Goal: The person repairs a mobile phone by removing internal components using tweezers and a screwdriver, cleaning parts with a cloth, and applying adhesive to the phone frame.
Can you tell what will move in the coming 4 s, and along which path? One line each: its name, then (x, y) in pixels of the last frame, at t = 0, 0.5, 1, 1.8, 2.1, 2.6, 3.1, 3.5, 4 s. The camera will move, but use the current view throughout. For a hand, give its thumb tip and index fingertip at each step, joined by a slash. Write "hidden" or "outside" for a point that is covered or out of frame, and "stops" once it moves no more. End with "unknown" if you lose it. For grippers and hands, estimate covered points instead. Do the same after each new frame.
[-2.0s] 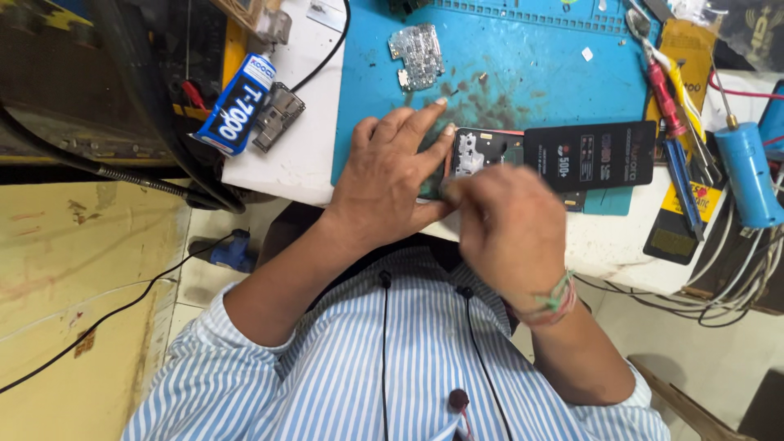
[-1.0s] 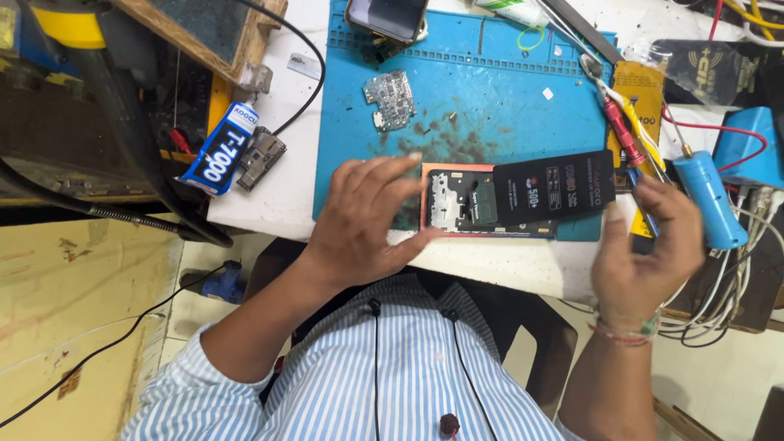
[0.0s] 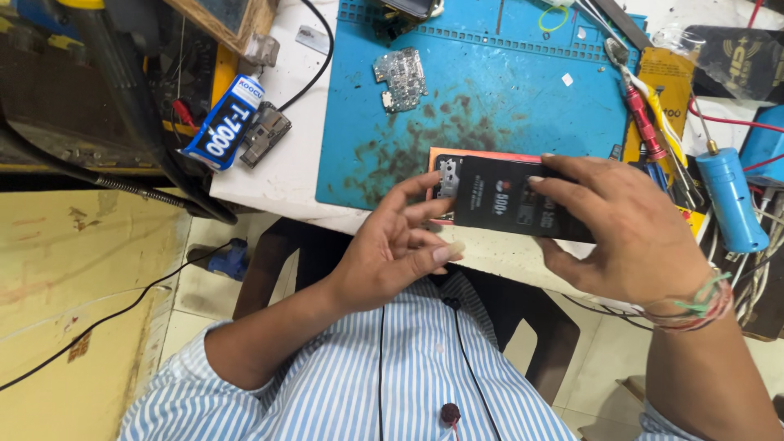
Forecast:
black phone display panel: (527, 198) (497, 196) (492, 192) (493, 211) (506, 201) (521, 273) (510, 297) (501, 298) (446, 279)
light blue phone body: (448, 186) (497, 199) (494, 197) (497, 210) (507, 197) (523, 229) (521, 270) (514, 275) (447, 255)
left hand: (439, 245)/(434, 180) (442, 255)/(434, 198) (447, 258)/(438, 200) (447, 259)/(436, 197) (448, 226)/(436, 174) (490, 251)/(504, 233) (504, 295)/(516, 258) (497, 303)/(511, 256) (439, 241)/(455, 236)
right hand: (547, 244)/(537, 180) (523, 243)/(502, 187) (523, 237)/(499, 184) (494, 245)/(488, 193) (492, 230)/(513, 178) (565, 246)/(567, 205) (547, 268)/(545, 242) (543, 275)/(542, 250) (570, 98)/(577, 84)

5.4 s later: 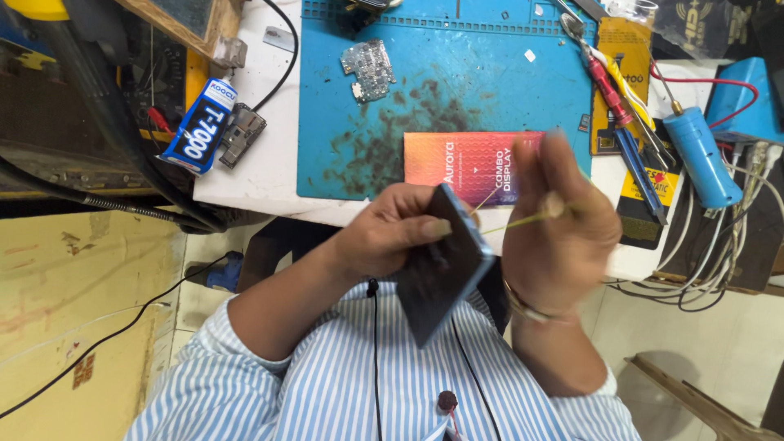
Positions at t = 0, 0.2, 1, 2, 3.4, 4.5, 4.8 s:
black phone display panel: (441, 267) (451, 240) (440, 219) (485, 235) (475, 189) (459, 170) (459, 170)
light blue phone body: (451, 260) (454, 238) (444, 216) (488, 235) (475, 191) (459, 170) (459, 170)
green rubber band: (514, 220) (579, 205) (485, 202) (521, 192) (524, 188) (508, 172) (508, 172)
red precision screwdriver: (609, 92) (609, 92) (609, 92) (609, 92) (612, 81) (556, 130) (556, 130)
left hand: (435, 221)/(463, 218) (467, 224)/(479, 223) (445, 208)/(463, 194) (472, 183)/(494, 181) (513, 185)/(508, 154) (454, 169)/(450, 185) (453, 174)/(447, 191)
right hand: (539, 215)/(531, 159) (537, 283)/(522, 136) (626, 274)/(564, 157) (628, 253)/(625, 245) (590, 131)/(591, 117) (535, 70)/(548, 62) (531, 68)/(543, 65)

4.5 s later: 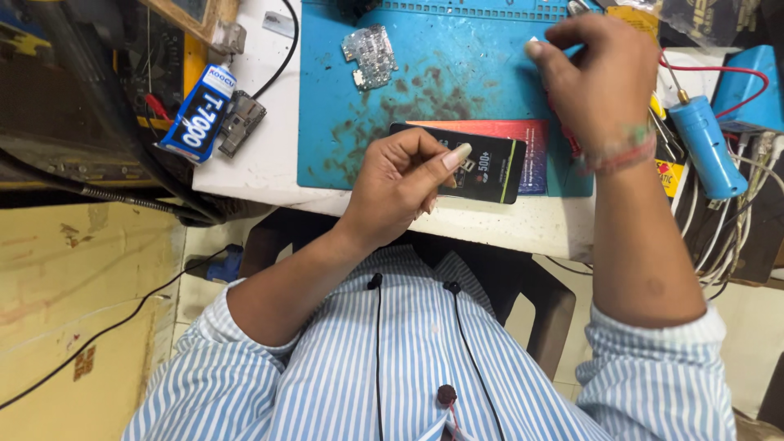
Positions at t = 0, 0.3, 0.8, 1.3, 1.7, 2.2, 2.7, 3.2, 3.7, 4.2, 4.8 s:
black phone display panel: (459, 165) (459, 165) (459, 165) (459, 165) (459, 165) (459, 165) (459, 165) (466, 165) (474, 153) (473, 157) (474, 174)
light blue phone body: (459, 165) (459, 165) (459, 165) (459, 165) (459, 165) (459, 165) (459, 165) (466, 165) (474, 153) (476, 155) (480, 169)
red-orange display box: (496, 141) (496, 141) (496, 141) (496, 141) (496, 141) (496, 141) (496, 141) (496, 141) (530, 130) (524, 125) (524, 125)
green rubber band: (508, 170) (508, 170) (508, 170) (508, 170) (508, 170) (508, 170) (508, 170) (512, 160) (534, 150) (545, 153) (540, 169)
small white SIM card: (533, 42) (528, 47) (529, 32) (484, 183) (484, 180) (484, 181) hidden hidden hidden hidden hidden
SIM card tray: (467, 164) (467, 171) (465, 172) (475, 178) (483, 176) (486, 178) (489, 192) (545, 181) (560, 197) (530, 186) (532, 207)
left hand: (456, 155)/(452, 172) (454, 160)/(449, 178) (454, 162)/(443, 184) (464, 168)/(454, 188) (467, 178)/(466, 186) (471, 184)/(471, 190) (475, 189)/(472, 199) (480, 202)/(477, 131) (470, 204)/(476, 102) (474, 209)/(456, 123) (475, 209)/(435, 167)
right hand: (537, 52)/(550, 43) (532, 50)/(544, 47) (533, 52)/(532, 43) (492, 197)/(502, 171) (485, 196)/(498, 176) (484, 197)/(501, 175) (485, 202)/(523, 184) (534, 184)/(546, 175) (569, 189)/(581, 185) (545, 193)/(561, 194) (542, 214)/(560, 212)

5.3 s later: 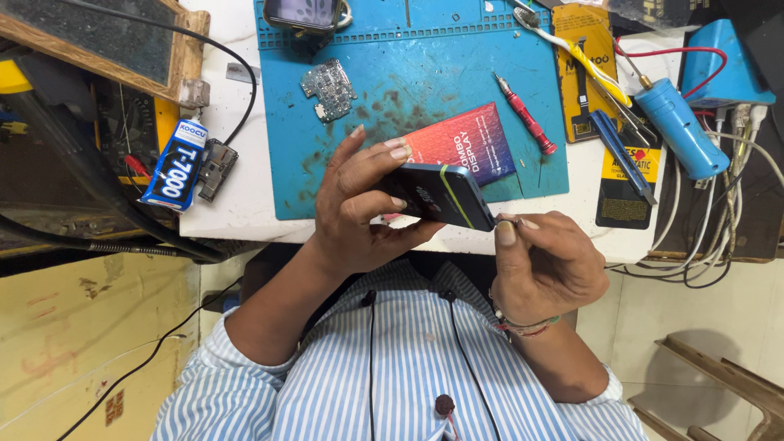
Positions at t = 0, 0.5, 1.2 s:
black phone display panel: (431, 195) (431, 192) (435, 179)
green rubber band: (454, 195) (458, 191) (465, 175)
left hand: (446, 222)/(392, 198) (447, 218)/(392, 200) (450, 204)/(395, 194)
right hand: (506, 219)/(526, 221) (499, 209)/(513, 208) (483, 212)/(503, 189)

